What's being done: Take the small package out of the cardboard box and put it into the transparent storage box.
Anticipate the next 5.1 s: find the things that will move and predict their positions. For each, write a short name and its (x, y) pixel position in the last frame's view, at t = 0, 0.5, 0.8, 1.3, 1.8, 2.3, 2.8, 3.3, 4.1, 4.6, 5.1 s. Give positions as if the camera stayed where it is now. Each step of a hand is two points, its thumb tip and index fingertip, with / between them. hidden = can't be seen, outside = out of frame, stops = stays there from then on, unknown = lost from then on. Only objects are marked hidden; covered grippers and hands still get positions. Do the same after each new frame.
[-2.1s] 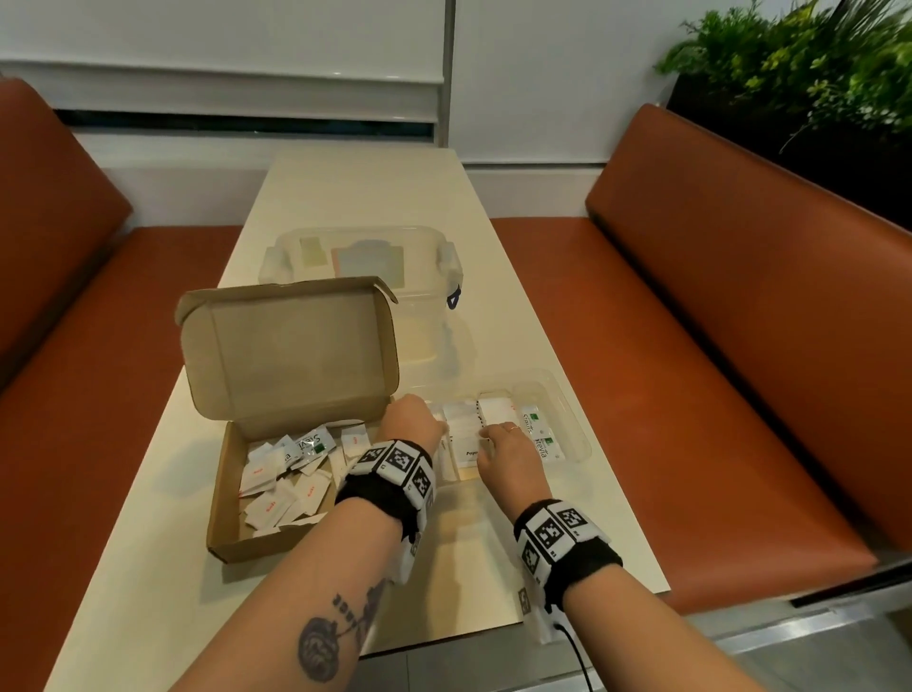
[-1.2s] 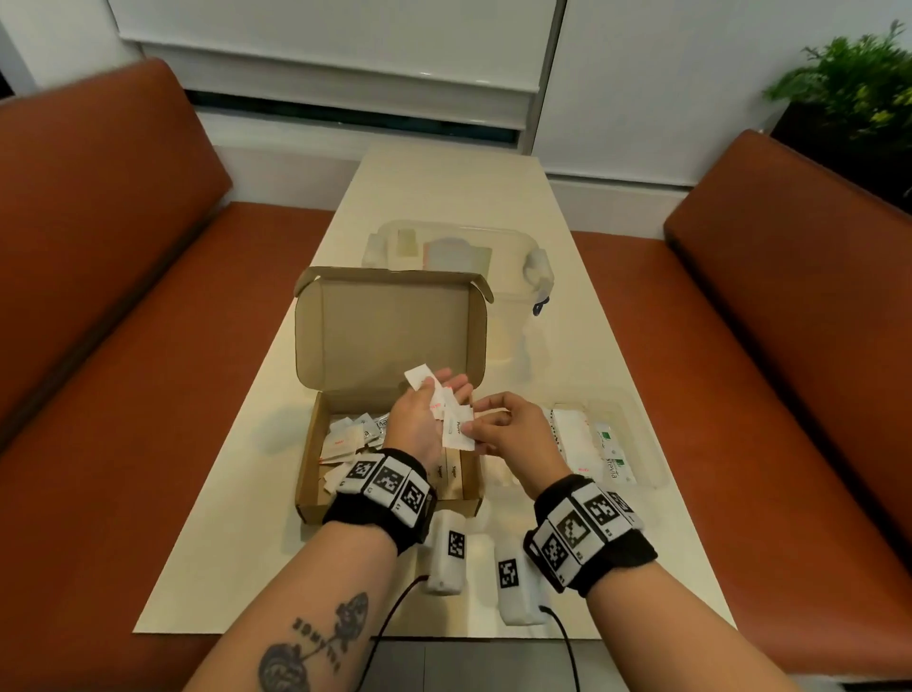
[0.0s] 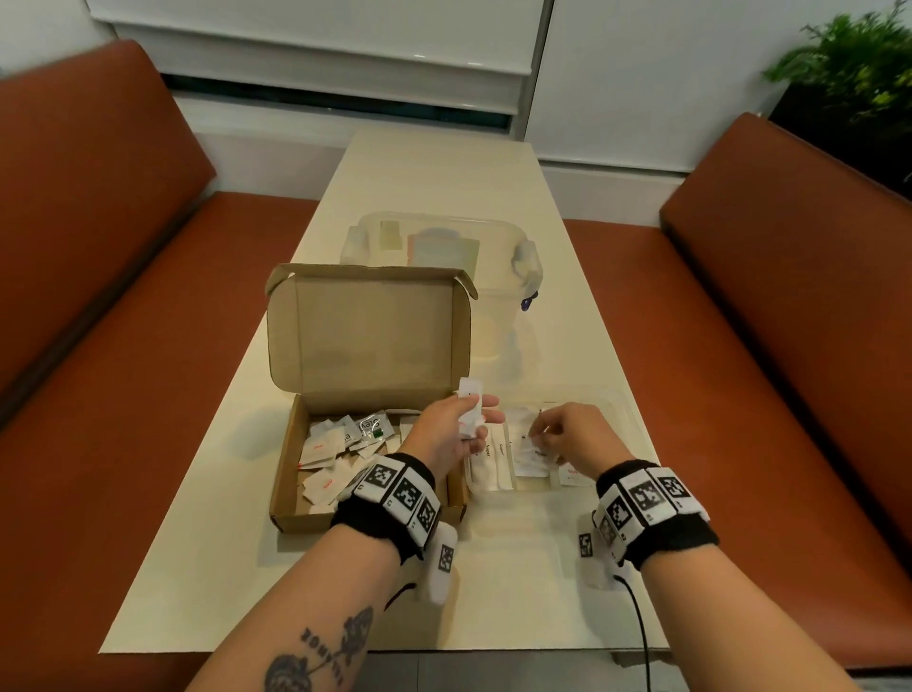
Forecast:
small bunch of white packets: (469, 407) (485, 423) (485, 428) (485, 425) (487, 426) (536, 431) (525, 426) (513, 423) (533, 435) (525, 424) (532, 437)
white packet with red print: hidden hidden hidden hidden hidden hidden (560, 430) (573, 468) (573, 469) hidden hidden
left hand: (475, 397)/(497, 405) (487, 410)/(512, 421) (486, 411)/(513, 427) (486, 405)/(509, 420) (485, 410)/(510, 415) (544, 418)/(552, 418) (534, 419)/(532, 411) (514, 414)/(520, 407) (530, 414)/(539, 414) (537, 441)/(531, 408) (515, 450)/(529, 433)
right hand: (537, 436)/(530, 441) (539, 455)/(526, 449) (542, 462)/(533, 460) (514, 417)/(513, 420) (504, 441)/(513, 441) (547, 428)/(554, 407) (562, 435)/(565, 424) (575, 454)/(577, 458) (556, 414)/(556, 409) (536, 441)/(536, 423) (548, 453)/(546, 455)

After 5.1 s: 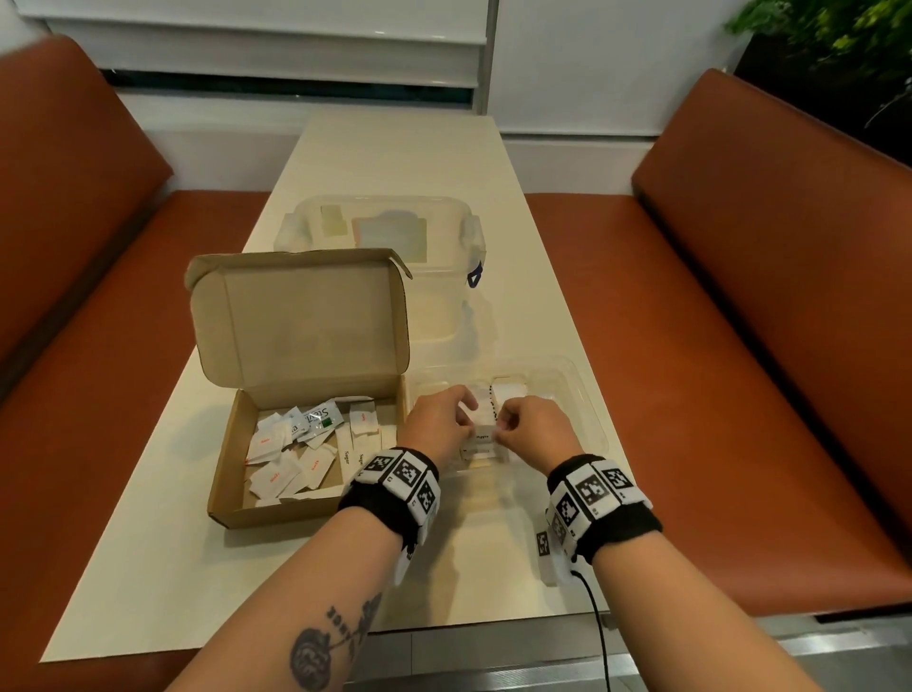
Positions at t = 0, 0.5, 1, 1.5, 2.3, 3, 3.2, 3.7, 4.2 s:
handful of white sweetener packets: (281, 455) (281, 455) (281, 455) (281, 455) (281, 455) (300, 414) (310, 391) (349, 402) (393, 390)
left hand: (466, 428)/(478, 410) (476, 446)/(481, 419) (471, 434)/(478, 407) (403, 372)/(396, 368) (296, 462)/(295, 422) (325, 394)/(305, 399) (333, 376)/(333, 383) (369, 379)/(375, 384) (402, 374)/(404, 370)
right hand: (498, 428)/(497, 431) (498, 426)/(492, 420) (498, 430)/(495, 424) (449, 404)/(459, 402) (343, 466)/(354, 455) (319, 428)/(336, 400) (324, 409)/(328, 367) (379, 390)/(374, 381) (445, 381)/(424, 371)

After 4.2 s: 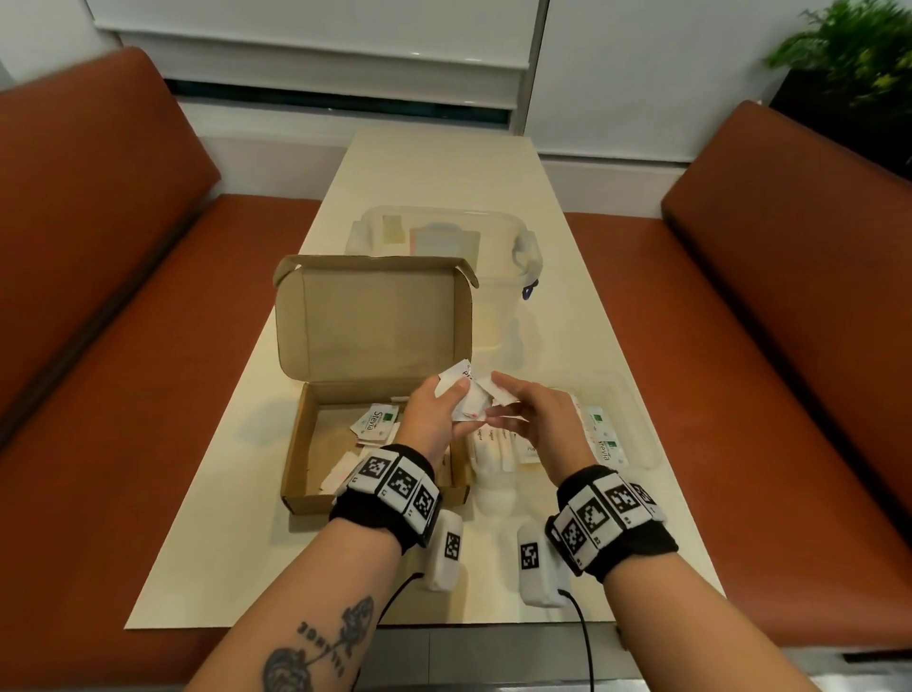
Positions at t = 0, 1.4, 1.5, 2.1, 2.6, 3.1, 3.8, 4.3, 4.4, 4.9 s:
handful of white sweetener packets: (463, 391) (521, 401) (523, 402) (547, 408) (537, 401) (537, 407) (523, 402) (533, 409) stops
white packet with red print: (497, 390) (573, 449) (575, 447) (578, 454) (578, 454) hidden hidden hidden hidden hidden
white packet with red print: hidden hidden hidden hidden (568, 400) (565, 430) (569, 450) (569, 453) hidden hidden
left hand: (465, 378)/(464, 374) (512, 388)/(492, 381) (512, 391)/(489, 383) (551, 410)/(526, 391) (540, 399)/(521, 385) (541, 410)/(518, 392) (525, 401)/(502, 388) (516, 398)/(502, 389) (516, 399)/(503, 389) (513, 383)/(531, 398)
right hand: (510, 386)/(491, 375) (574, 438)/(571, 437) (581, 427)/(575, 429) (563, 407)/(568, 402) (578, 397)/(576, 397) (566, 419)/(562, 415) (575, 456)/(578, 445) (574, 454)/(585, 440) (560, 428)/(570, 421) (537, 408)/(539, 413)

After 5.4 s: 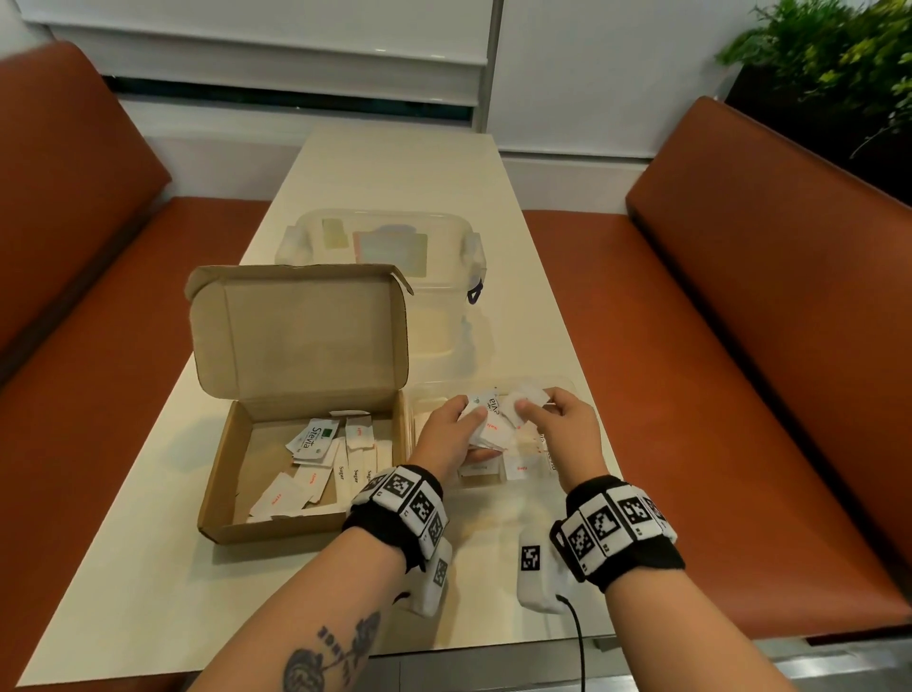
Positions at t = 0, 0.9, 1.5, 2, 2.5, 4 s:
handful of white sweetener packets: (490, 421) (469, 417) (467, 415) (470, 419) (474, 421) (494, 424)
white packet with red print: (527, 399) (519, 458) (517, 466) (519, 468) hidden hidden
left hand: (483, 408)/(490, 407) (468, 407)/(466, 402) (467, 407)/(466, 402) (470, 411)/(469, 401) (474, 410)/(477, 407) (497, 409)/(503, 402)
right hand: (517, 402)/(527, 409) (522, 450)/(530, 450) (522, 465)/(538, 463) (517, 469)/(535, 455) (498, 430)/(515, 425) (571, 420)/(565, 396)

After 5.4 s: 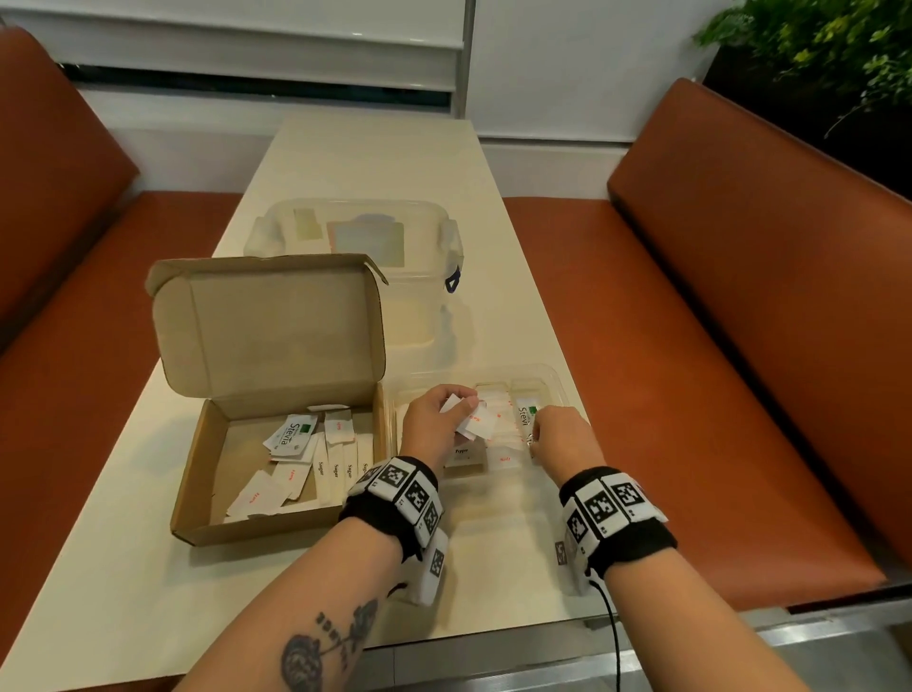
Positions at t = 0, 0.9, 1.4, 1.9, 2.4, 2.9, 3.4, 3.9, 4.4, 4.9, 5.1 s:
handful of white sweetener packets: (472, 417) (458, 411) (459, 416) (457, 425) (447, 418) (448, 418) (451, 421) (455, 416) (456, 418) (464, 425) (470, 431)
white packet with red print: hidden hidden hidden (486, 408) (505, 438) (500, 454) (501, 456) hidden hidden hidden hidden
left hand: (472, 399)/(477, 396) (465, 407)/(463, 397) (474, 414)/(472, 401) (475, 413)/(469, 405) (461, 406)/(460, 400) (460, 405)/(460, 399) (464, 407)/(464, 401) (442, 397)/(463, 398) (446, 388)/(469, 399) (480, 419)/(478, 407) (487, 427)/(481, 415)
right hand: (547, 435)/(537, 439) (475, 407)/(485, 405) (470, 386)/(476, 392) (501, 396)/(505, 398) (513, 425)/(516, 425) (509, 456)/(521, 450) (509, 462)/(525, 449) (456, 419)/(473, 413) (457, 423)/(469, 409) (479, 395)/(485, 396) (477, 399)/(472, 383)

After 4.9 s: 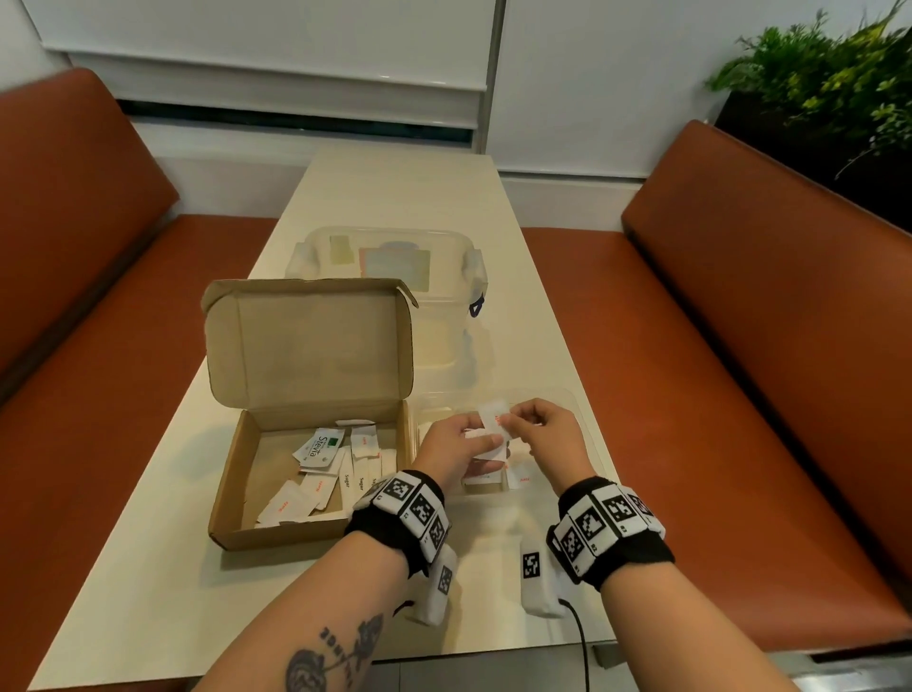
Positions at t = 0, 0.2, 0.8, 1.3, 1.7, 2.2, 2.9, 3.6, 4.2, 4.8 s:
handful of white sweetener packets: (486, 444) (492, 450) (486, 442) (471, 442) (473, 443) (476, 445) (477, 444) (477, 446) (498, 441) (508, 431)
white packet with red print: (494, 417) (506, 421) (522, 438) (520, 471) stops
left hand: (502, 438)/(500, 426) (508, 446)/(503, 434) (502, 442)/(500, 431) (479, 433)/(483, 427) (479, 434)/(484, 429) (480, 437)/(486, 430) (483, 436)/(488, 431) (483, 437)/(489, 432) (493, 424)/(507, 418) (512, 437)/(503, 429)
right hand: (501, 415)/(506, 416) (499, 419)/(494, 403) (517, 441)/(512, 427) (522, 468)/(526, 468) (528, 475)/(540, 470) (533, 483)/(540, 471) (534, 468)/(545, 465) (519, 481)/(541, 470) (505, 424)/(506, 415) (510, 432)/(515, 422)

